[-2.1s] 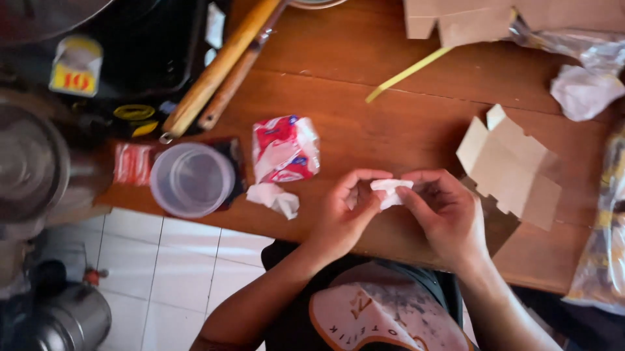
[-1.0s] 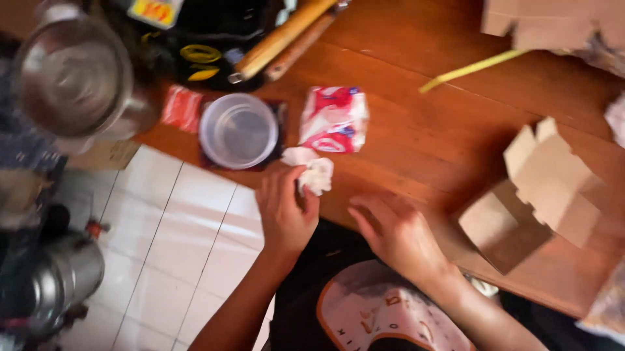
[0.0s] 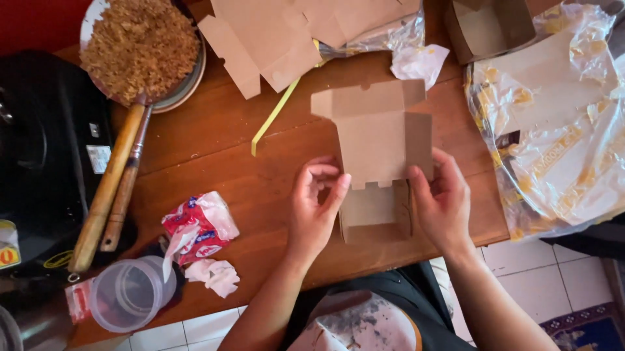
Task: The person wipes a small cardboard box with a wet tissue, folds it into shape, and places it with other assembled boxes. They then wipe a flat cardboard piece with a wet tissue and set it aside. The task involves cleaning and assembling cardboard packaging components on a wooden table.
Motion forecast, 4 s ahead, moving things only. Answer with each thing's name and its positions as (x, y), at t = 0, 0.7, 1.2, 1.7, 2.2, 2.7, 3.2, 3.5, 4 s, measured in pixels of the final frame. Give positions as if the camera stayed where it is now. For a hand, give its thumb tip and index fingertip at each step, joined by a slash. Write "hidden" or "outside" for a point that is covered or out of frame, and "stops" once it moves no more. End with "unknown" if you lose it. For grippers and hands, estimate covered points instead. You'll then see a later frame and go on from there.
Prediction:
small brown cardboard box: (375, 164) (374, 181) (372, 190) (395, 181) (436, 162) (472, 178) (447, 168) (442, 157) (447, 158)
left hand: (347, 179)/(336, 171) (322, 160)/(315, 126) (329, 139)/(327, 139) (362, 170)/(360, 149) (464, 181)/(464, 182) (536, 202)/(528, 203) (510, 192)/(480, 199) (490, 187)/(482, 188) (501, 192)/(487, 191)
right hand: (414, 168)/(424, 148) (424, 158)/(433, 123) (418, 161)/(414, 142) (430, 163)/(447, 137) (474, 196)/(509, 176) (528, 198)/(539, 193) (507, 190)/(516, 180) (498, 185)/(504, 185) (503, 184)/(507, 183)

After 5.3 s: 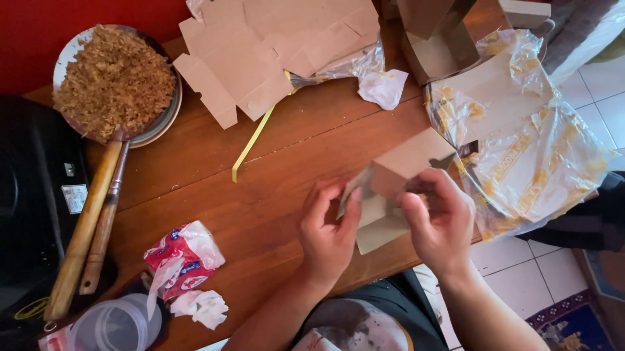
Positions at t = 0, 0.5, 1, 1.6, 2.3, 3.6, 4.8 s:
small brown cardboard box: (395, 185) (383, 171) (377, 173) (378, 184) (370, 197) (348, 215) (339, 200)
left hand: (357, 189)/(352, 187) (342, 188)/(341, 178) (349, 195)/(346, 186) (348, 202)/(340, 197) (360, 202)/(348, 169) (301, 176)/(294, 154) (312, 184)/(316, 156)
right hand: (404, 192)/(406, 188) (367, 192)/(374, 192) (361, 194)/(368, 194) (361, 194)/(368, 196) (350, 202)/(356, 198) (373, 175)/(369, 155) (343, 173)/(333, 154)

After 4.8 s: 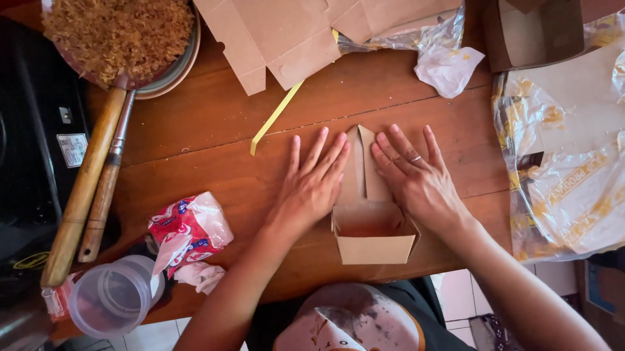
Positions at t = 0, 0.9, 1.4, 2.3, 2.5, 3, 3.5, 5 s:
small brown cardboard box: (369, 200) (368, 201) (367, 200) (391, 235) (393, 199) (435, 213) (553, 115) outside
left hand: (339, 175)/(350, 144) (346, 167)/(353, 127) (344, 175)/(334, 140) (346, 225)/(351, 213) (358, 226)/(338, 225) (391, 219)/(392, 200) (522, 113)/(503, 100) (510, 14)/outside
right hand: (379, 171)/(372, 147) (371, 159)/(362, 128) (377, 174)/(392, 140) (436, 222)/(408, 226) (415, 230)/(422, 214) (446, 220)/(466, 201) (592, 121)/(606, 114) (583, 9)/outside

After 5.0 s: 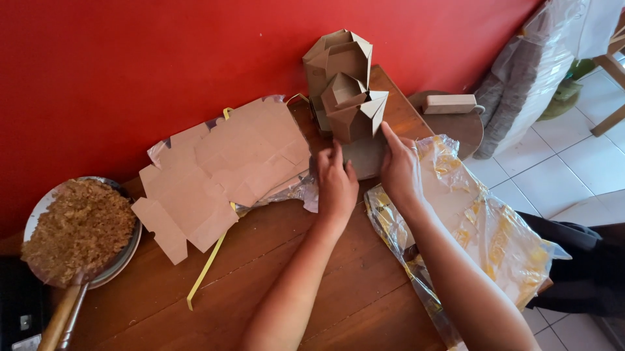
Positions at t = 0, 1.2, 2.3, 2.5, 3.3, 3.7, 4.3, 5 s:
small brown cardboard box: (357, 135) (369, 144) (369, 144) (369, 144) hidden hidden hidden hidden
crumpled white tissue: (311, 198) (318, 217) (224, 350) (244, 332) outside outside stops
left hand: (348, 163)/(336, 140) (332, 240)/(320, 223) outside/(201, 345) outside/(206, 350) outside outside outside outside
right hand: (390, 151)/(384, 125) (336, 218)/(332, 210) outside/(219, 348) (233, 341)/(234, 334) outside outside outside outside

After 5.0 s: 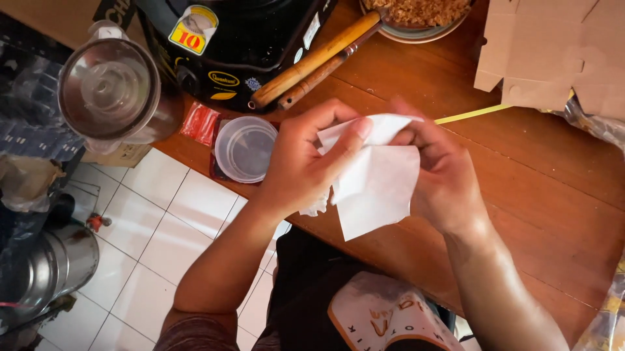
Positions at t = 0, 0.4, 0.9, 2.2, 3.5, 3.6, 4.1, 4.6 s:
white tissue sheet: (373, 174) (395, 143) (415, 174) (399, 177) (305, 200) (297, 191) (259, 188) (249, 177)
left hand: (366, 128)/(358, 144) (387, 179)/(378, 124) (379, 170)/(393, 157) (361, 155)/(380, 141) (287, 198)/(296, 197) (280, 207)/(291, 208) (194, 167)/(258, 165) (231, 178)/(245, 170)
right hand: (384, 165)/(388, 144) (415, 146)/(414, 138) (426, 148)/(420, 145) (428, 177)/(415, 173) (318, 187)/(309, 177) (315, 174)/(304, 170) (253, 163)/(247, 170) (251, 172)/(249, 148)

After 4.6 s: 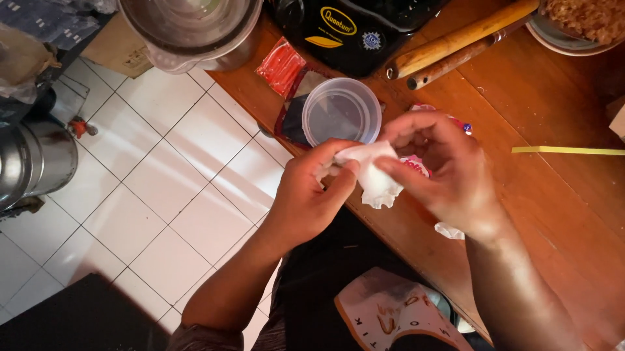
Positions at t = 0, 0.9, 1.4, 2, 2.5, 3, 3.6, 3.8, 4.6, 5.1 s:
white tissue sheet: (371, 166) (377, 134) (370, 157) (359, 171) (358, 143) (340, 119) (334, 125) (337, 125) (348, 120) (364, 139)
left hand: (354, 164)/(366, 155) (364, 163)/(329, 153) (372, 165)/(370, 144) (356, 172)/(349, 166) (327, 146)/(328, 143) (309, 131)/(308, 113) (284, 126)/(288, 114) (285, 126)/(290, 115) (310, 132)/(303, 118) (356, 143)/(351, 136)
right hand: (380, 163)/(388, 133) (384, 170)/(419, 98) (381, 165)/(386, 151) (361, 156)/(362, 152) (357, 136)/(359, 130) (352, 134)/(338, 118) (339, 122)/(338, 117) (346, 122)/(347, 114) (355, 126)/(350, 109) (364, 131)/(364, 130)

